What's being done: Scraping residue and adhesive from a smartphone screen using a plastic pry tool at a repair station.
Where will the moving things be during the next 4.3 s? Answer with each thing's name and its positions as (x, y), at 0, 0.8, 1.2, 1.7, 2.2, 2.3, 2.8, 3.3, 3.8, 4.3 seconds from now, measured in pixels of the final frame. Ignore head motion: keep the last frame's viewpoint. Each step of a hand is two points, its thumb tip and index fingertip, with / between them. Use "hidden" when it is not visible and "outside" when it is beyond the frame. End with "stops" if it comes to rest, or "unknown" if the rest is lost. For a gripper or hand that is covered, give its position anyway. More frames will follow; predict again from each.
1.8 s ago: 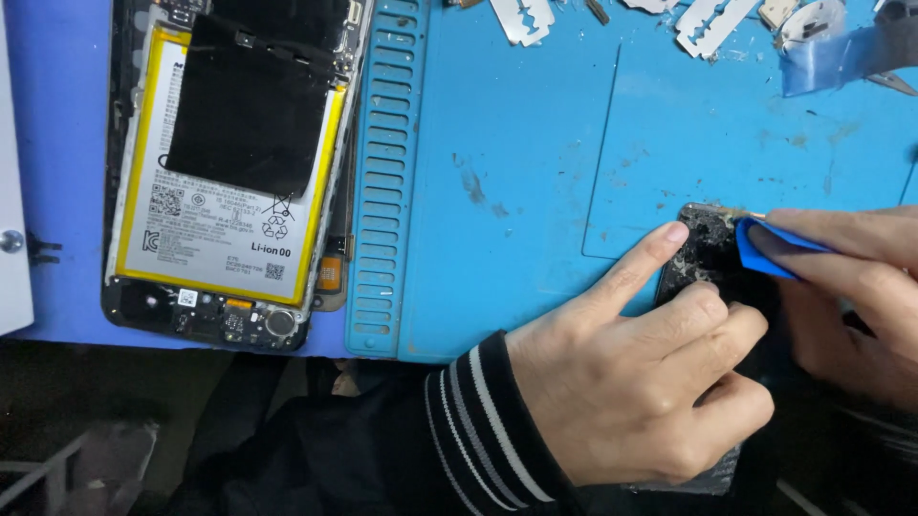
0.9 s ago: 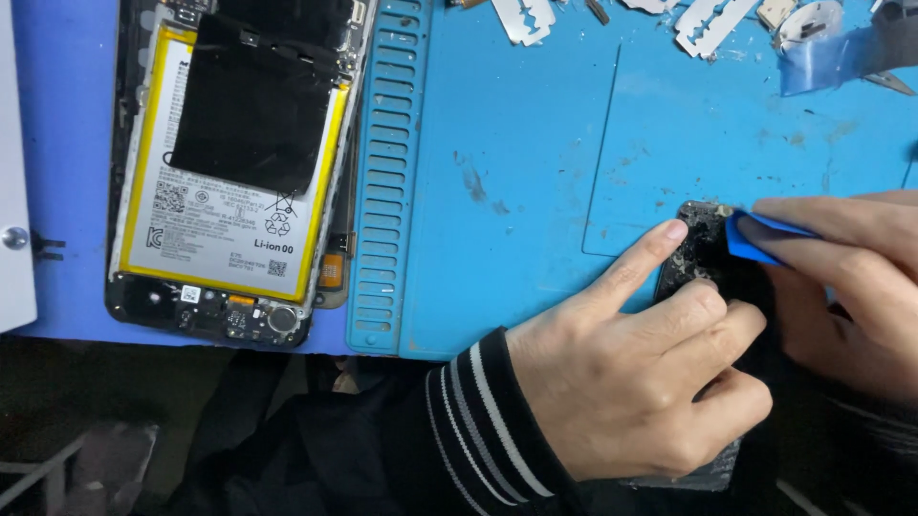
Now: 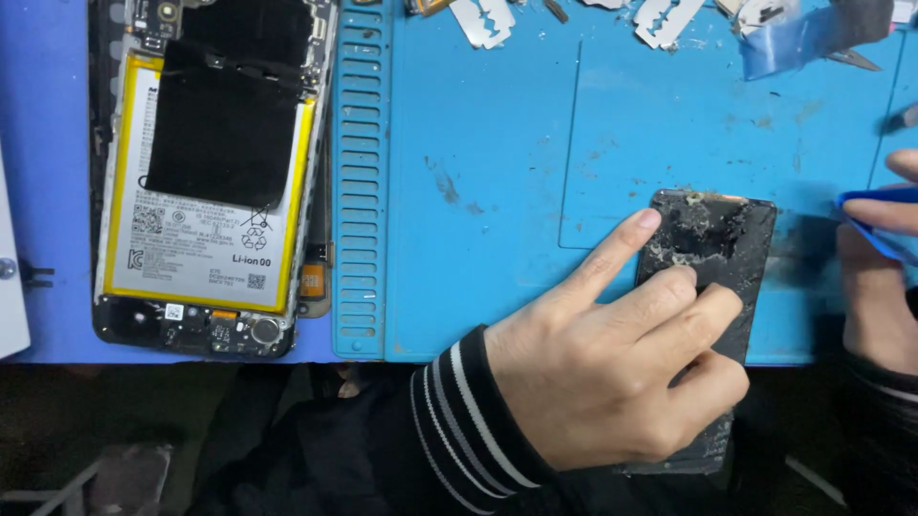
black smartphone screen panel: (693, 330) (765, 416) (698, 386) (703, 382) (759, 408) (763, 405) (778, 397) (790, 399) (779, 385) (820, 409)
blue plastic pry tool: (875, 219) (915, 211) (808, 278) (785, 215) (810, 219) (833, 222) (754, 248) (760, 245) (794, 233) (812, 241)
left hand: (719, 352)/(686, 371) (761, 421)/(766, 412) (684, 411)/(694, 405) (683, 374)/(707, 351) (728, 412)/(763, 385) (732, 411)/(747, 390) (759, 407)/(746, 401) (759, 399)/(770, 403) (757, 374)/(787, 380) (799, 407)/(816, 401)
right hand: (868, 227)/(862, 206) (868, 230)/outside (779, 302)/(827, 278) (748, 252)/(799, 230) (762, 264)/(820, 234) (787, 270)/(847, 235) (759, 300)/(772, 261) (763, 291)/(782, 260) (780, 295)/(788, 271) (795, 293)/(831, 243)

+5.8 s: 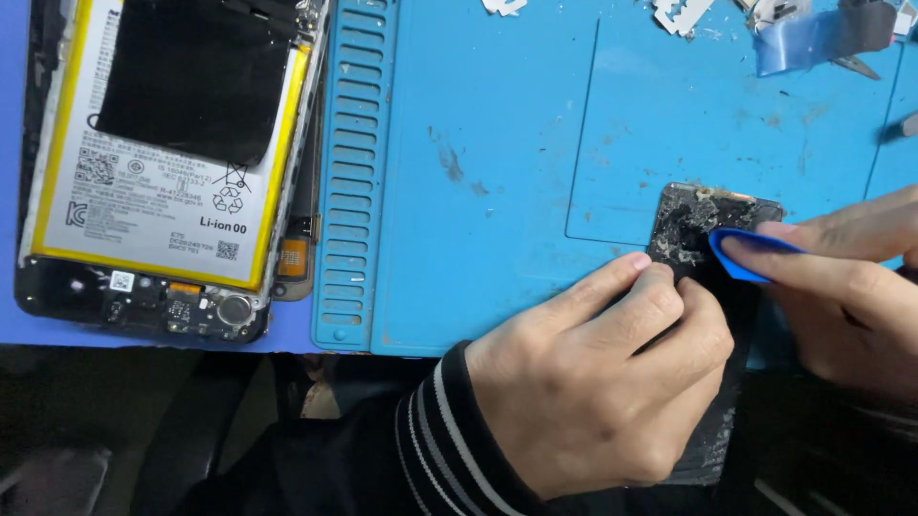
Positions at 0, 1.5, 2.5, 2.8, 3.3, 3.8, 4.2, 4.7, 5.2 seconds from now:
black smartphone screen panel: (694, 337) (682, 334) (679, 331) (678, 330) (679, 331) (676, 334) stops
blue plastic pry tool: (746, 254) (754, 274) (746, 267) (740, 259) (734, 260) (732, 261) (756, 275) (757, 265) (762, 276)
left hand: (701, 334)/(705, 314) (690, 332)/(690, 340) (689, 328)/(689, 340) (685, 327)/(688, 334) (684, 325)/(685, 330) (685, 328)/(688, 333) (688, 330)/(688, 346) (684, 330)/(684, 352) (685, 327)/(687, 356)
right hand: (749, 263)/(741, 248) (745, 280)/(751, 267) (737, 282)/(752, 265) (737, 273)/(745, 263) (730, 281)/(737, 264) (735, 278)/(740, 261) (751, 293)/(746, 267) (748, 282)/(747, 257) (758, 294)/(758, 264)

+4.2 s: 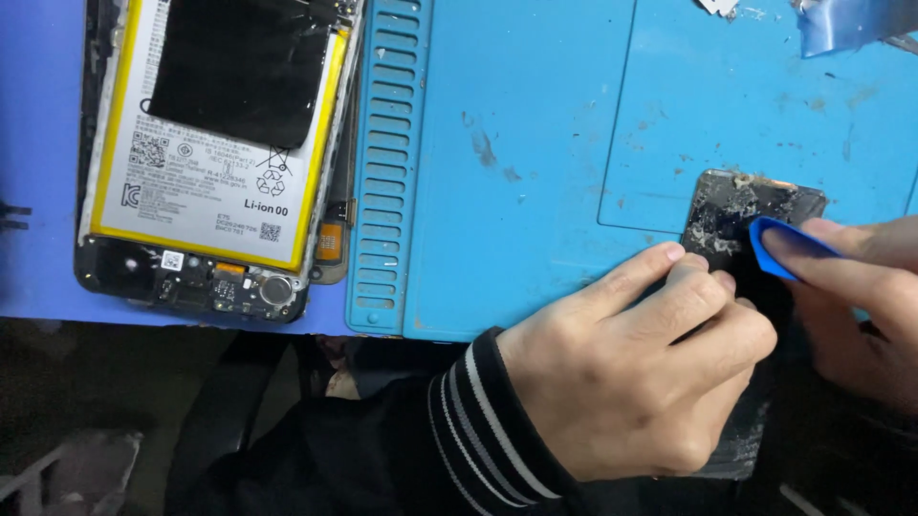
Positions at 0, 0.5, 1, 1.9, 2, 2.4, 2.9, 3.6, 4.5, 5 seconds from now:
blue plastic pry tool: (785, 247) (788, 236) (788, 247) (769, 230) (778, 245) (775, 227) (769, 223) (778, 227) (784, 238) (786, 241)

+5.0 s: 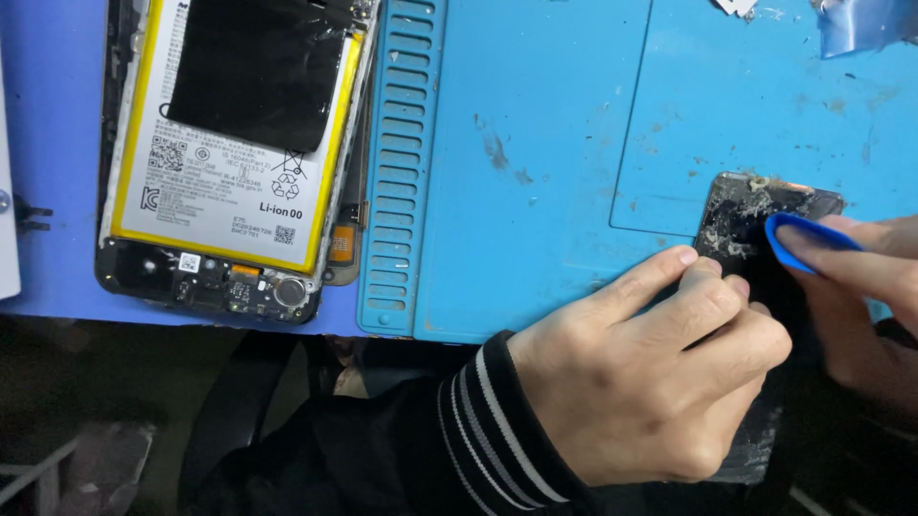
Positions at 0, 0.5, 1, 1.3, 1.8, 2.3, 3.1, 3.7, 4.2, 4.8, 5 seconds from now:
blue plastic pry tool: (802, 241) (804, 239) (800, 229) (800, 215) (799, 220) (794, 223) (794, 230) (799, 229) (799, 226) (798, 203) (795, 199)
left hand: (753, 310)/(742, 339) (757, 325)/(751, 325) (751, 329)/(747, 326) (750, 327)/(746, 331) (754, 317)/(748, 327) (752, 315)/(744, 325) (746, 327)/(742, 333) (752, 327)/(747, 338) (752, 329)/(744, 349) (757, 339)/(757, 334) (757, 338)/(758, 330)
right hand: (792, 255)/(791, 228) (796, 254)/(780, 228) (786, 238)/(802, 220) (782, 246)/(800, 215) (786, 250)/(783, 224) (786, 256)/(777, 222) (776, 251)/(793, 227) (783, 246)/(790, 220) (781, 240)/(793, 218) (794, 251)/(781, 208) (786, 234)/(789, 209)

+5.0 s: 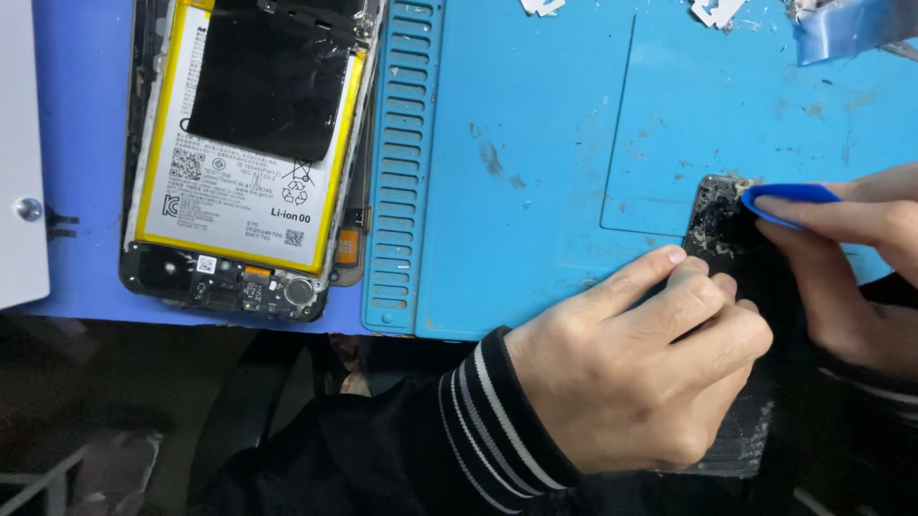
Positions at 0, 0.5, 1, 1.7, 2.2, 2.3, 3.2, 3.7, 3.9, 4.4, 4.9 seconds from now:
black smartphone screen panel: (726, 327) (726, 325) (723, 326) (843, 362) (816, 346) (777, 351) (711, 325) (707, 318) (705, 318) (713, 321) (716, 327)
blue plastic pry tool: (782, 202) (779, 200) (775, 208) outside outside outside (797, 242) (793, 233) (787, 228) stops
left hand: (742, 330)/(743, 324) (740, 326)/(741, 315) (738, 327)/(737, 322) (832, 369)/(866, 335) (809, 358)/(848, 322) (782, 360)/(824, 322) (717, 329)/(736, 302) (705, 315)/(727, 293) (709, 310)/(723, 294) (718, 325)/(737, 302) (724, 332)/(744, 305)
right hand: (775, 236)/(776, 212) (776, 231)/(775, 206) (787, 247)/(773, 209) outside (893, 202)/outside (878, 215)/(917, 183) (811, 261)/(790, 238) (808, 252)/(798, 233) (793, 251)/(794, 230) (787, 257)/(786, 237) (782, 249)/(788, 234)

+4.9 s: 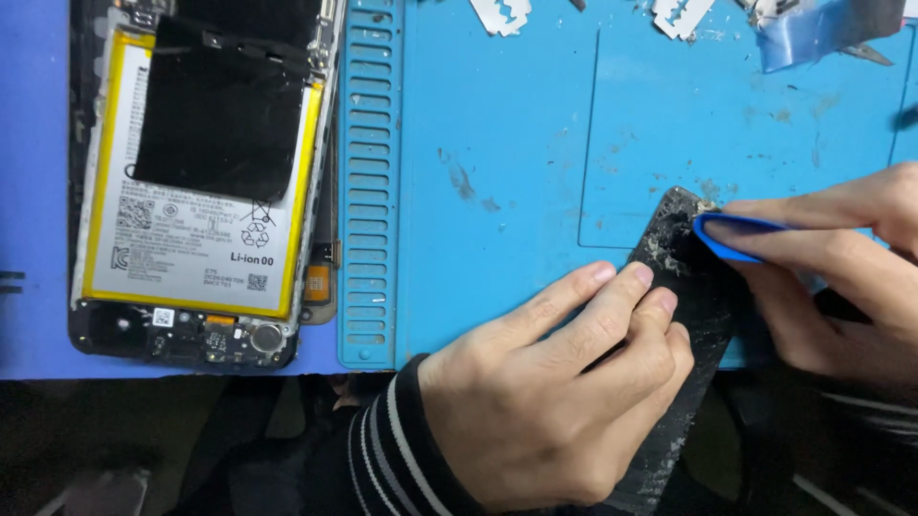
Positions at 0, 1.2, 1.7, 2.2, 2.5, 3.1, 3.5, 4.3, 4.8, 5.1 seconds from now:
blue plastic pry tool: (730, 235) (745, 241) (750, 243) (750, 241) (740, 230) (741, 223) (743, 223) (745, 225) (738, 231) (755, 240)

